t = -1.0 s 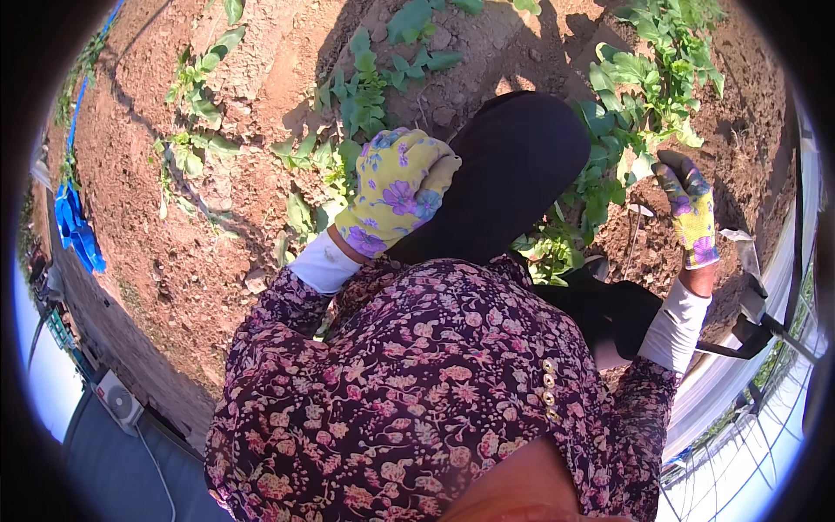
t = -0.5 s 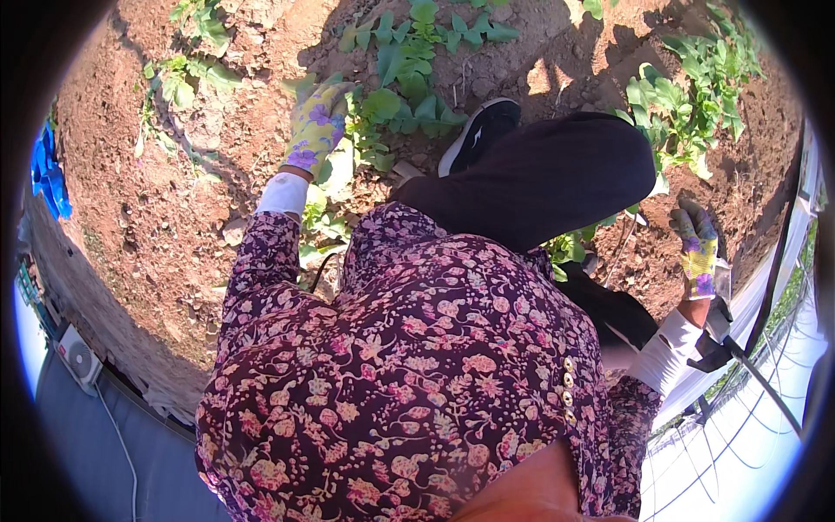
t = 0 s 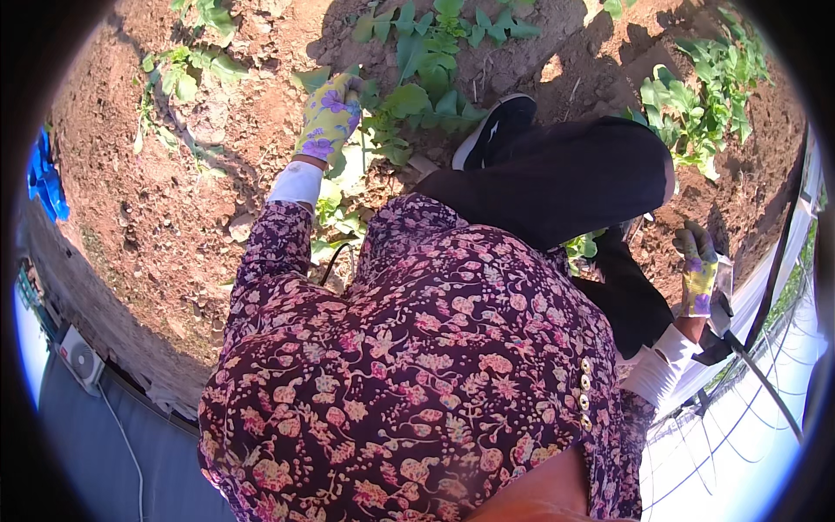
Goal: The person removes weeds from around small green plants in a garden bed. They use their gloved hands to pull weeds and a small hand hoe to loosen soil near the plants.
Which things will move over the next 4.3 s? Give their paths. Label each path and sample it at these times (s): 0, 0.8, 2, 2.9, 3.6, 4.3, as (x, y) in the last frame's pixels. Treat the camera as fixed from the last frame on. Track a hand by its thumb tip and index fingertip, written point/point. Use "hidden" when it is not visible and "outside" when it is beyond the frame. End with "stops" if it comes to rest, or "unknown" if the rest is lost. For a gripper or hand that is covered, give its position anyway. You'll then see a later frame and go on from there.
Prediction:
left hand: (355, 100)/(362, 94) (393, 92)/(397, 82) (498, 7)/(497, 0) (330, 94)/(323, 87) (390, 146)/(396, 142) (376, 128)/(376, 118)

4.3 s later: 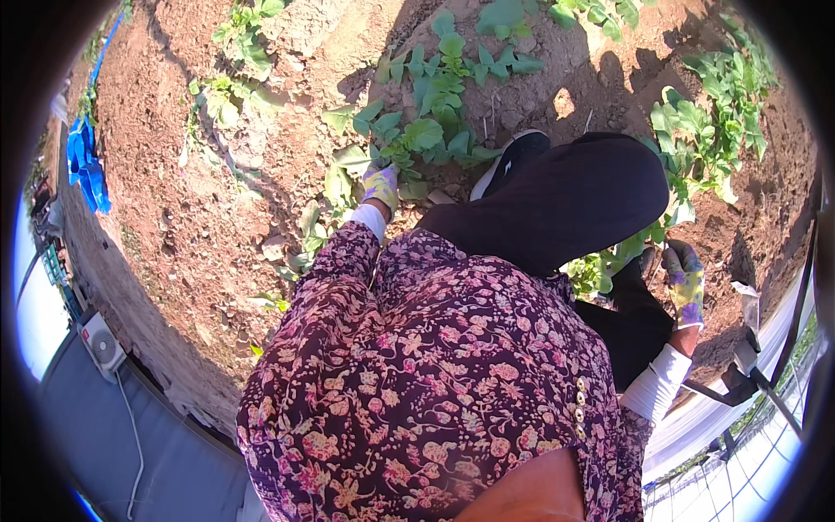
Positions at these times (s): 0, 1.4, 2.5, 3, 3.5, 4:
left hand: (397, 164)/(397, 154) (515, 85)/(526, 64) outside outside outside outside
right hand: (668, 250)/(668, 242) (721, 245)/(730, 229) (700, 199)/(703, 187) (682, 199)/(685, 187) (676, 198)/(679, 186) (675, 199)/(678, 186)

